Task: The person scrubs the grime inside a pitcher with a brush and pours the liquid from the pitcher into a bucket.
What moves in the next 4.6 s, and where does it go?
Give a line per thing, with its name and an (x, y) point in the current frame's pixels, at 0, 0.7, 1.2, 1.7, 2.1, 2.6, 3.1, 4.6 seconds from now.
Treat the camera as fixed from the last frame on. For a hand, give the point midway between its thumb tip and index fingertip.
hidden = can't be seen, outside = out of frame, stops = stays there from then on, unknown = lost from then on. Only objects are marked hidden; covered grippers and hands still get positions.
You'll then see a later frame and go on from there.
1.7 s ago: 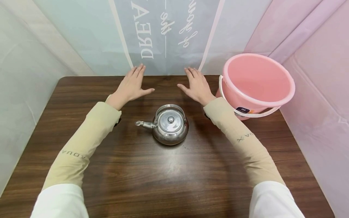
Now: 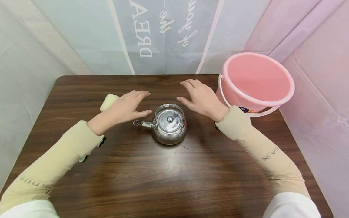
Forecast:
left hand: (152, 102) (155, 113) (154, 118) (154, 122) (154, 125) stops
right hand: (182, 90) (178, 96) (175, 102) (171, 110) (170, 114) (169, 118) (168, 120) (169, 121)

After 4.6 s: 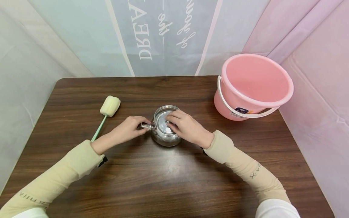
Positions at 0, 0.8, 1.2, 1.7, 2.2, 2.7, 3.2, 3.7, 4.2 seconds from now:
round steel teapot lid: (167, 122) (168, 122) (167, 121) (168, 119) (171, 116) (176, 111) (181, 109) (184, 105) (186, 103)
right hand: (168, 123) (168, 122) (168, 121) (169, 118) (173, 115) (178, 111) (183, 107) (187, 103) (189, 101)

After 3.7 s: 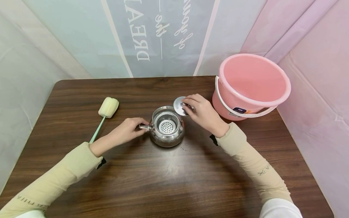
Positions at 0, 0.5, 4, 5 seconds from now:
round steel teapot lid: (182, 106) (184, 104) (177, 96) (175, 99)
right hand: (185, 104) (187, 102) (179, 93) (177, 95)

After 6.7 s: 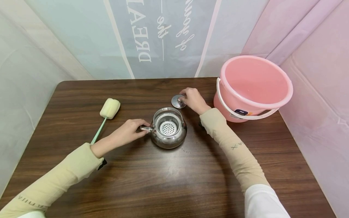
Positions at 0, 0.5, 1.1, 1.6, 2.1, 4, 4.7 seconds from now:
right hand: (182, 96) (184, 95) (184, 96) (184, 98) (185, 101) (173, 123) (170, 132)

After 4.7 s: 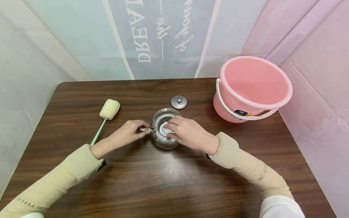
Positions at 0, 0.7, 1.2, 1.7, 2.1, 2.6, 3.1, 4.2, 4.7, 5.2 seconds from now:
right hand: (169, 132) (169, 136) (170, 138) (170, 140) (169, 140) (168, 140) (169, 137) (171, 136) stops

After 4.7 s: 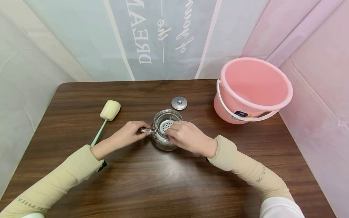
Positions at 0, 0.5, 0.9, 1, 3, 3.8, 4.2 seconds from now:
perforated steel strainer cup: (168, 125) (168, 124) (169, 122) (169, 121) (183, 106) (186, 103) (188, 101)
right hand: (172, 136) (172, 136) (172, 132) (173, 131) (185, 116) (189, 112) (191, 110)

